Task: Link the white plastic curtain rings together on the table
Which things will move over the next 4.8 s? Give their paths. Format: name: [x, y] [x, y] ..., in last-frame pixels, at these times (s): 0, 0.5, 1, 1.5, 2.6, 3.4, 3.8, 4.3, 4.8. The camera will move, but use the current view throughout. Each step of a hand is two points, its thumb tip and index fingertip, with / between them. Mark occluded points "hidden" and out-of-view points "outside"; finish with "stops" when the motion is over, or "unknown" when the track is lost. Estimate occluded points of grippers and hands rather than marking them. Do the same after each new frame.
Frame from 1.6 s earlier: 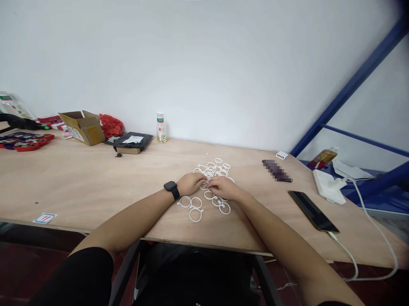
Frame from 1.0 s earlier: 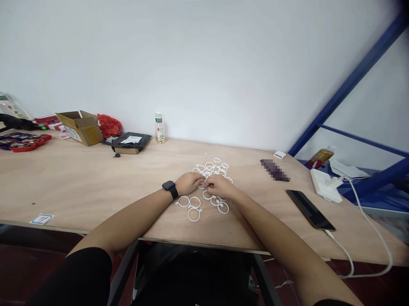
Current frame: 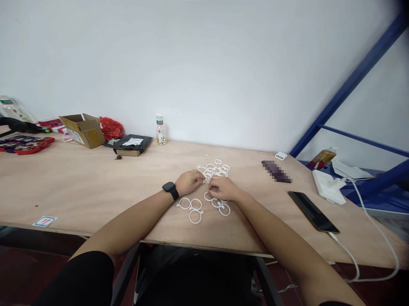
white plastic curtain ring: [209, 196] [209, 185] [210, 181] [209, 180] [214, 182] hidden hidden hidden hidden
white plastic curtain ring: [216, 202] [216, 202] [216, 202] [216, 202] [216, 202] [209, 187] [205, 185] [208, 183] [211, 180]
left hand: [203, 181]/[206, 180] [208, 184]/[209, 181] [208, 184]/[205, 185] [206, 180]/[203, 185] [203, 177]/[203, 172] [207, 188]/[209, 187] [205, 183]/[202, 186] [209, 188]/[204, 189] [209, 186]/[211, 182]
right hand: [211, 191]/[210, 190] [212, 181]/[212, 182] [213, 177]/[209, 176] [212, 180]/[205, 177] [220, 184]/[214, 183] [212, 185]/[212, 187] [208, 183]/[207, 183] [211, 185]/[207, 184] [215, 180]/[211, 181]

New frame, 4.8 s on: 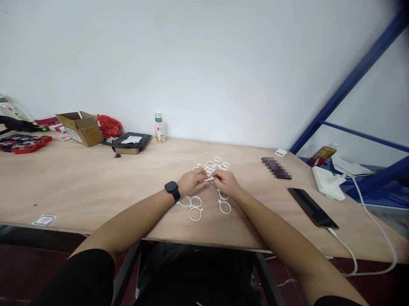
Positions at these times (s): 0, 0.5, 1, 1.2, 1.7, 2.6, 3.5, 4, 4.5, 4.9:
white plastic curtain ring: [224, 195] [224, 195] [213, 190] [207, 184] [208, 185] [209, 184] hidden hidden hidden hidden
white plastic curtain ring: [225, 207] [225, 207] [225, 207] [225, 207] [225, 207] [225, 207] [226, 207] [213, 191] [208, 190] [207, 189]
left hand: [209, 184]/[211, 180] [206, 181]/[209, 177] [208, 183]/[208, 181] [208, 184]/[208, 184] [209, 185]/[207, 186] [206, 183]/[204, 185] [203, 176]/[204, 174] [207, 180]/[207, 180] [207, 189]/[204, 187] [204, 186]/[204, 188]
right hand: [215, 178]/[211, 178] [221, 180]/[216, 179] [216, 186]/[211, 184] [211, 183]/[209, 182] [213, 185]/[211, 185] [212, 182]/[209, 184] [222, 201]/[214, 196] [209, 187]/[210, 188] [207, 184]/[206, 183] [210, 186]/[209, 186]

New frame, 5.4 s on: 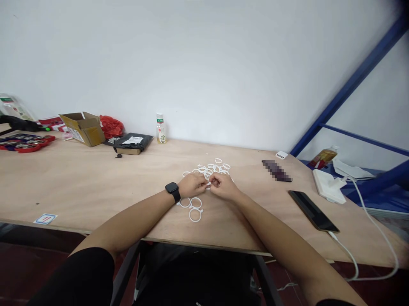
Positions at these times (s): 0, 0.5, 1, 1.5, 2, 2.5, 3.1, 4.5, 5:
white plastic curtain ring: [208, 185] [209, 177] hidden hidden hidden hidden hidden hidden hidden
white plastic curtain ring: [196, 202] [196, 202] [196, 202] [199, 193] [205, 188] [208, 186] [207, 181] [215, 178] hidden
white plastic curtain ring: [195, 215] [195, 215] [195, 215] [204, 202] [206, 196] [205, 192] [205, 192] [203, 193] [204, 177]
left hand: [208, 186]/[206, 187] [205, 177]/[205, 176] [202, 176]/[203, 173] [204, 177]/[204, 175] [202, 182]/[208, 183] [202, 186]/[208, 186] [204, 182]/[204, 185] [206, 190]/[205, 188] [203, 178]/[206, 173]
right hand: [212, 186]/[210, 184] [214, 179]/[205, 174] [199, 207]/[194, 194] [206, 196]/[203, 198] [207, 193]/[209, 194] [208, 183]/[209, 185] [210, 180]/[205, 177] [217, 174]/[211, 170] [208, 179]/[208, 181]

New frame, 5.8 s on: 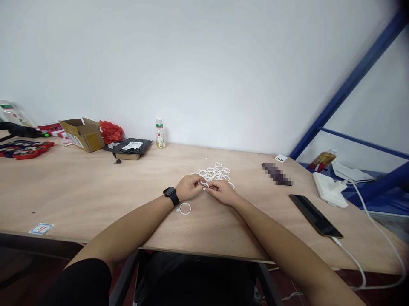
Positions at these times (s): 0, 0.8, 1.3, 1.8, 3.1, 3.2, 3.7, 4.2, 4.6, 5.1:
pile of white curtain rings: [213, 174] [213, 174] [213, 174] [213, 174] [213, 174] [213, 174] [213, 174] [208, 177] [212, 169] [210, 161]
white plastic curtain ring: [204, 184] [205, 181] [223, 174] hidden hidden hidden hidden hidden hidden hidden
white plastic curtain ring: [185, 208] [185, 208] [185, 208] [185, 208] [202, 181] [202, 182] hidden hidden hidden hidden
left hand: [200, 184]/[207, 184] [199, 181]/[207, 176] [199, 206]/[195, 197] [201, 192]/[198, 193] [198, 180]/[203, 180] [198, 180]/[202, 182] [205, 188]/[199, 165] [208, 196]/[200, 168] [214, 182]/[206, 162] [212, 173]/[205, 156]
right hand: [207, 189]/[207, 191] [209, 186]/[207, 189] [221, 175]/[222, 172] [194, 212]/[192, 207] [206, 185]/[206, 188] [205, 187]/[205, 191] [218, 174]/[221, 170] [210, 183]/[214, 168] [209, 176]/[213, 161] [208, 166]/[210, 157]

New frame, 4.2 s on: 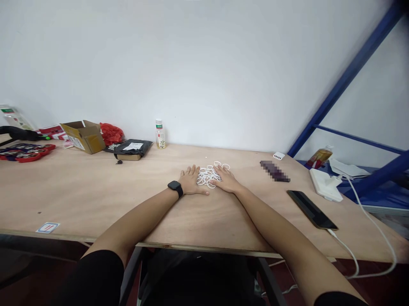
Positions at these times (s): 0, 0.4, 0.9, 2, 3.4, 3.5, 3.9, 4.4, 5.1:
pile of white curtain rings: [208, 175] [211, 167] [209, 159] [209, 162] stops
left hand: [208, 194]/[199, 167] [214, 181]/[206, 161] [211, 172]/[205, 155] [206, 174]/[208, 175] [205, 177]/[206, 173] [206, 176]/[205, 177] [208, 177]/[208, 178] [207, 177]/[208, 180] [203, 176]/[205, 176]
right hand: [210, 182]/[214, 167] [209, 174]/[212, 161] [207, 165]/[209, 156] [206, 173]/[206, 173] [212, 176]/[208, 174] [211, 177]/[208, 174] [210, 177]/[206, 176] [209, 178]/[206, 177] [213, 174]/[213, 170]

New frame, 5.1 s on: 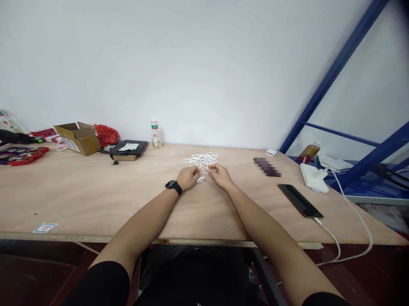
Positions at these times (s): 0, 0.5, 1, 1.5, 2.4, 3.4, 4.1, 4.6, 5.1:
white plastic curtain ring: [201, 179] [204, 189] hidden hidden [193, 175] [201, 171] [203, 173] stops
left hand: [198, 174]/[200, 174] [203, 186]/[206, 183] [198, 176]/[197, 176] [206, 180]/[204, 178] [190, 168]/[190, 171] [205, 173]/[203, 176] [205, 173]/[204, 169] [204, 173]/[207, 171] [204, 173]/[205, 174]

